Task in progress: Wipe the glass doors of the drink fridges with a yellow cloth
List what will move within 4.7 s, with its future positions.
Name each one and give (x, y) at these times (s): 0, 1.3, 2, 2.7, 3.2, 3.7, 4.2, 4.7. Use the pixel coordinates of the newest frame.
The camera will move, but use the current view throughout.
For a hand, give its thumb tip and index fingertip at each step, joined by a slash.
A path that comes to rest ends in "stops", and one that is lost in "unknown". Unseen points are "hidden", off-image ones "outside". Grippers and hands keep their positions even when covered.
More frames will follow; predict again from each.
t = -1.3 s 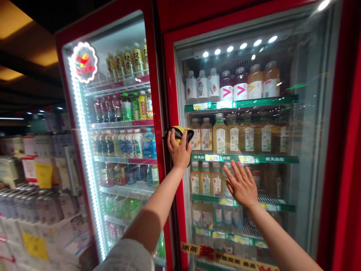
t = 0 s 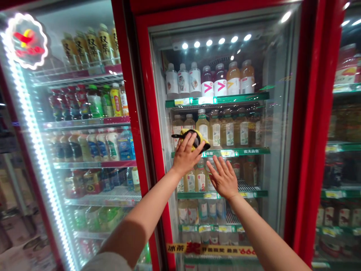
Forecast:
yellow and black cloth: (193, 140) (203, 151) (223, 169) (222, 127) (238, 143) (251, 154) (265, 152) (273, 146)
left hand: (198, 154)/(203, 143) (214, 160)/(213, 147) (223, 179)/(235, 173) (232, 141)/(236, 127) (244, 156)/(252, 143) (255, 165)/(269, 155) (270, 165)/(283, 153) (279, 162)/(293, 150)
right hand: (210, 175)/(207, 162) (253, 166)/(246, 153) (261, 168)/(255, 154) (260, 167)/(254, 154) (285, 175)/(269, 169) (294, 185)/(278, 176) (305, 188)/(288, 181) (311, 191)/(294, 177)

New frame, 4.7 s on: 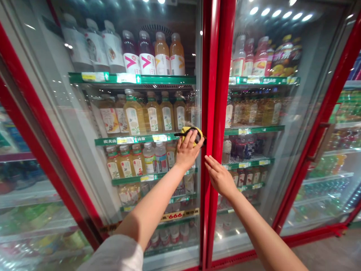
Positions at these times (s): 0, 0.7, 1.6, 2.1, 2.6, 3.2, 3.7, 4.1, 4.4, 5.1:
yellow and black cloth: (192, 136) (191, 163) (205, 121) (204, 125) (201, 174) (194, 170) (194, 157) (193, 163) (173, 161) (166, 167)
left hand: (196, 150)/(204, 139) (191, 170)/(202, 164) (208, 132)/(215, 121) (209, 138)/(215, 125) (204, 185)/(212, 178) (195, 179)/(204, 175) (197, 167)/(206, 160) (195, 171)/(204, 167) (179, 171)/(183, 160) (167, 177)/(174, 167)
right hand: (211, 172)/(201, 163) (217, 181)/(208, 168) (222, 173)/(214, 160) (219, 174)/(218, 159) (222, 190)/(219, 175) (221, 190)/(219, 175) (214, 180)/(210, 163) (211, 179)/(209, 162) (207, 181)/(204, 164) (190, 182)/(183, 167)

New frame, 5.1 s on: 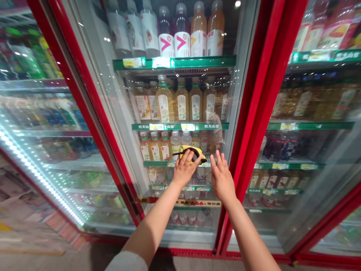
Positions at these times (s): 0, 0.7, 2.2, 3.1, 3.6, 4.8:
yellow and black cloth: (191, 154) (164, 159) (137, 159) (122, 161) (129, 181) (151, 163)
left hand: (192, 164)/(200, 156) (172, 166)/(173, 155) (137, 169)/(147, 159) (132, 168)/(129, 158) (138, 186)/(134, 175) (159, 171)/(156, 161)
right hand: (217, 172)/(212, 156) (203, 175)/(200, 160) (170, 175)/(160, 159) (156, 177)/(147, 162) (160, 184)/(152, 168) (184, 187)/(176, 172)

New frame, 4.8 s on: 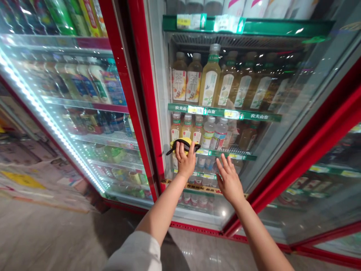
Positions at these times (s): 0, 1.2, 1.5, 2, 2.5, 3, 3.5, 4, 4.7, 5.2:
yellow and black cloth: (184, 146) (201, 155) (222, 156) (234, 155) (245, 160) (251, 166) (256, 161) (249, 161) (230, 172) (215, 169)
left hand: (191, 155)/(191, 144) (202, 162)/(213, 155) (220, 164)/(235, 159) (231, 164)/(248, 161) (242, 168)/(258, 169) (250, 173)/(263, 175) (253, 170)/(269, 171) (246, 172)/(260, 170) (227, 179)/(240, 180) (209, 177)/(225, 178)
right hand: (220, 174)/(218, 158) (244, 181)/(240, 163) (248, 182)/(243, 164) (258, 181)/(251, 165) (271, 184)/(263, 170) (279, 186)/(267, 174) (287, 189)/(275, 176) (287, 195)/(275, 179) (271, 192)/(261, 176) (250, 187)/(239, 173)

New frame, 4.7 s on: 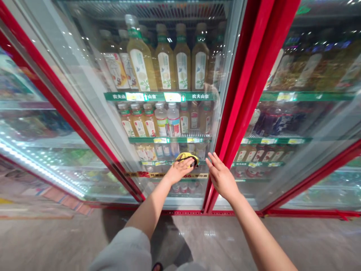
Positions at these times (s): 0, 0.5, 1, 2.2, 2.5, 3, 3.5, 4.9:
yellow and black cloth: (187, 160) (172, 159) (150, 154) (117, 165) (117, 171) (119, 177) (119, 173) (151, 166)
left hand: (184, 167)/(196, 165) (167, 167)/(181, 166) (149, 163)/(159, 156) (128, 167)/(118, 158) (124, 171)/(114, 164) (124, 178)/(117, 172) (121, 173)/(111, 168) (156, 169)/(160, 166)
right hand: (213, 172)/(204, 159) (195, 171)/(185, 159) (180, 170)/(172, 159) (155, 184)/(145, 176) (152, 189)/(138, 182) (156, 187)/(143, 181) (159, 181)/(147, 181) (184, 173)/(175, 168)

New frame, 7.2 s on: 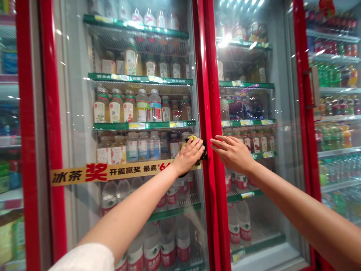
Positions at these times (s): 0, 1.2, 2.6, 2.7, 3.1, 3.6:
yellow and black cloth: (194, 148) (166, 152) (104, 170) (109, 171) (83, 175) (70, 191)
left hand: (197, 152)/(205, 146) (167, 163)/(177, 148) (111, 176)/(110, 161) (112, 181)/(116, 165) (87, 183)/(89, 166) (77, 195)/(74, 181)
right hand: (217, 151)/(210, 149) (206, 169)/(199, 166) (157, 175)/(149, 166) (153, 176)/(144, 168) (150, 176)/(139, 168) (152, 178)/(140, 170)

